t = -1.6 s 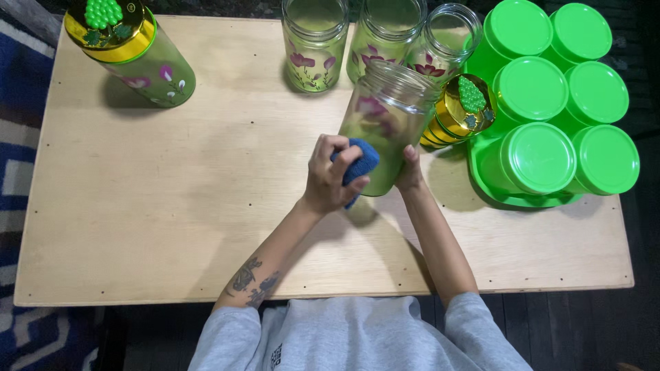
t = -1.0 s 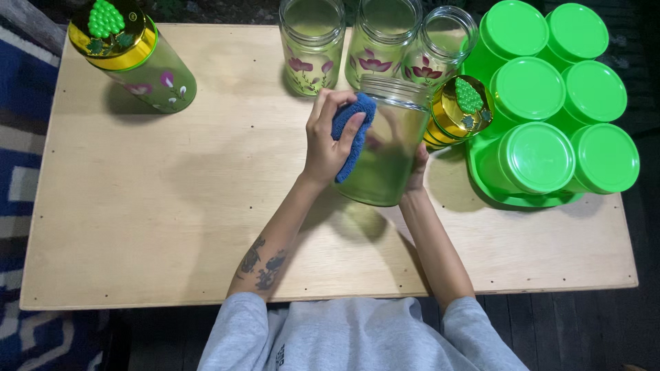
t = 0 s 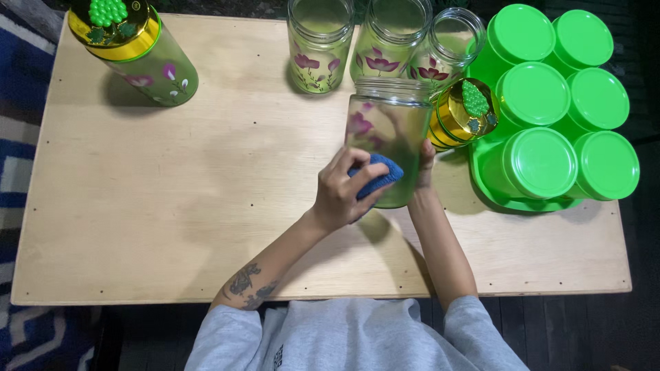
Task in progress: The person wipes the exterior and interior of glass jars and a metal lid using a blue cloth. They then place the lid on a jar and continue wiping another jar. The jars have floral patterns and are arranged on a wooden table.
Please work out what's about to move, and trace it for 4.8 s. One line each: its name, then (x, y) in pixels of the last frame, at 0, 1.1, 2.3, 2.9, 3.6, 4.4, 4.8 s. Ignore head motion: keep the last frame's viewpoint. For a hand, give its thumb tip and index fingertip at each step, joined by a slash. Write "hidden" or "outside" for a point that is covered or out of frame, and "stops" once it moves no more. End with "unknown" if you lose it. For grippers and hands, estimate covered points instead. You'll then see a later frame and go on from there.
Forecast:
green floral glass jar: (386, 141) (374, 133) (369, 159) (361, 140) (357, 139) stops
blue cloth: (376, 175) (368, 188) (329, 152) (322, 136) (324, 127) (363, 139) (383, 115)
left hand: (390, 183)/(382, 168) (378, 200)/(376, 183) (319, 145)/(332, 131) (314, 136)/(315, 110) (322, 124)/(326, 100) (363, 152)/(379, 126) (375, 144)/(397, 108)
right hand: (431, 142)/(383, 108) (405, 135)/(374, 121) (420, 132)/(383, 124) (404, 115)/(373, 116) (397, 111)/(367, 114) (363, 177)/(377, 99) (363, 175)/(381, 106)

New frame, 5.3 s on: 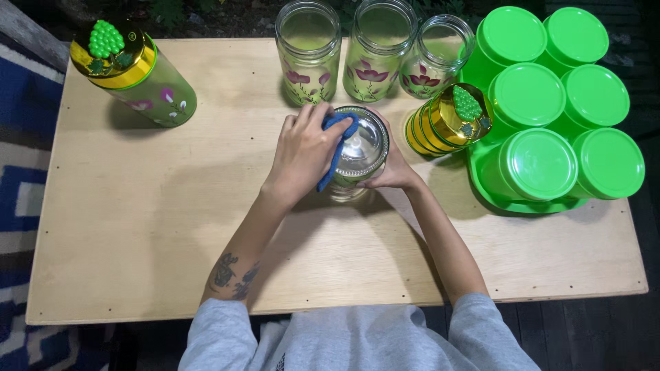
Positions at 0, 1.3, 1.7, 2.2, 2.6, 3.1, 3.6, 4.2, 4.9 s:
blue cloth: (336, 144) (335, 179) (345, 128) (366, 157) (344, 148) (348, 131) (320, 169) (361, 137) (360, 149)
left hand: (333, 142)/(347, 119) (347, 171)/(368, 157) (339, 127)/(352, 103) (364, 157)/(377, 144) (344, 145)/(354, 128) (342, 121)/(355, 98) (320, 165)/(335, 146) (356, 137)/(374, 113) (352, 163)/(372, 144)

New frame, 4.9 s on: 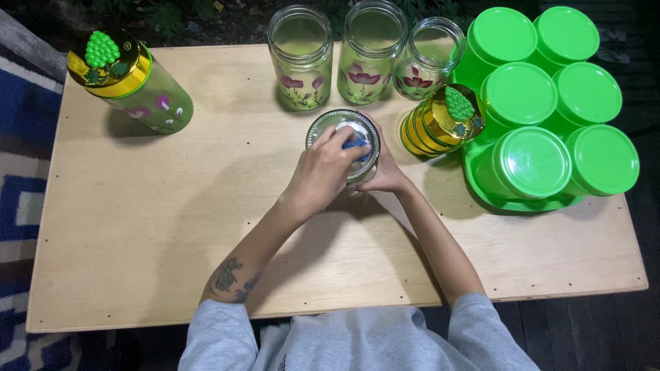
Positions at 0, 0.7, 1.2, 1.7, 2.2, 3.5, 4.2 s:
blue cloth: (355, 149) (352, 126) (351, 145) (340, 121) (327, 164) (376, 117) (383, 158)
left hand: (347, 164)/(366, 144) (344, 136)/(366, 117) (342, 148)/(349, 109) (351, 190)/(303, 98) (353, 184)/(301, 96) (354, 189)/(308, 102) (359, 179)/(355, 98)
right hand: (351, 187)/(361, 113) (348, 188)/(362, 115) (383, 139)/(391, 97) (347, 153)/(333, 118) (346, 182)/(324, 161) (374, 118)/(372, 106) (381, 165)/(391, 151)

